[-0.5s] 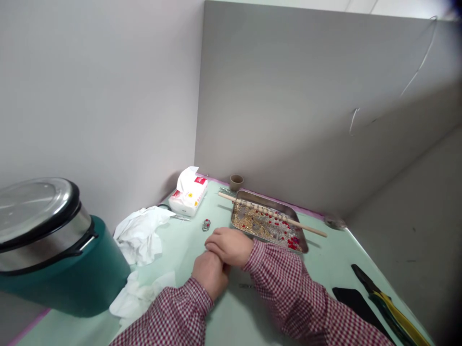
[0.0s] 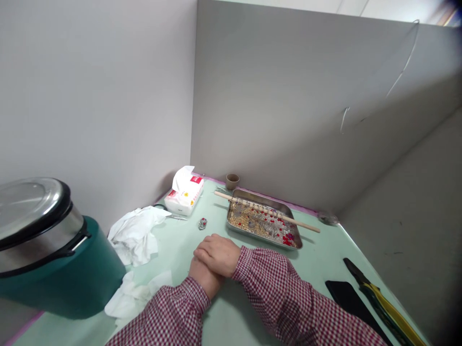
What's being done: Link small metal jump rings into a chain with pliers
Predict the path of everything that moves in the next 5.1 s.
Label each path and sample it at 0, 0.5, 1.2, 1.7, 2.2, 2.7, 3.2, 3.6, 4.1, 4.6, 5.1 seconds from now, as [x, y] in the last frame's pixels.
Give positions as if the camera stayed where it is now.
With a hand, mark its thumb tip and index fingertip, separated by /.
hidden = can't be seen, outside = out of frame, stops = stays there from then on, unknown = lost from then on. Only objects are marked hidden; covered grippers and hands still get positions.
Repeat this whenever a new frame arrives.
left hand: [222, 259]/[225, 248] [222, 258]/[225, 248] [223, 261]/[224, 258] [225, 260]/[224, 260] stops
right hand: [196, 252]/[199, 257] [197, 253]/[199, 259] [206, 227]/[203, 225] [209, 229]/[208, 232] [209, 234]/[210, 235] [209, 234]/[210, 234] unknown

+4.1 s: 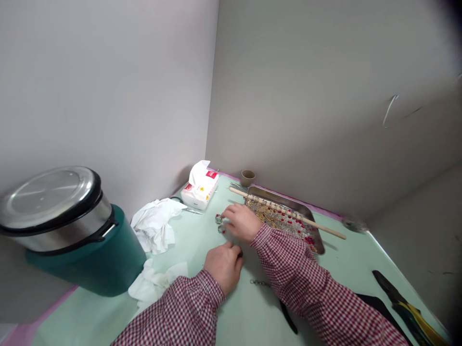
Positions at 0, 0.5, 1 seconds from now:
right hand: [228, 222]/[224, 216] [230, 224]/[225, 227] [229, 225]/[221, 225]

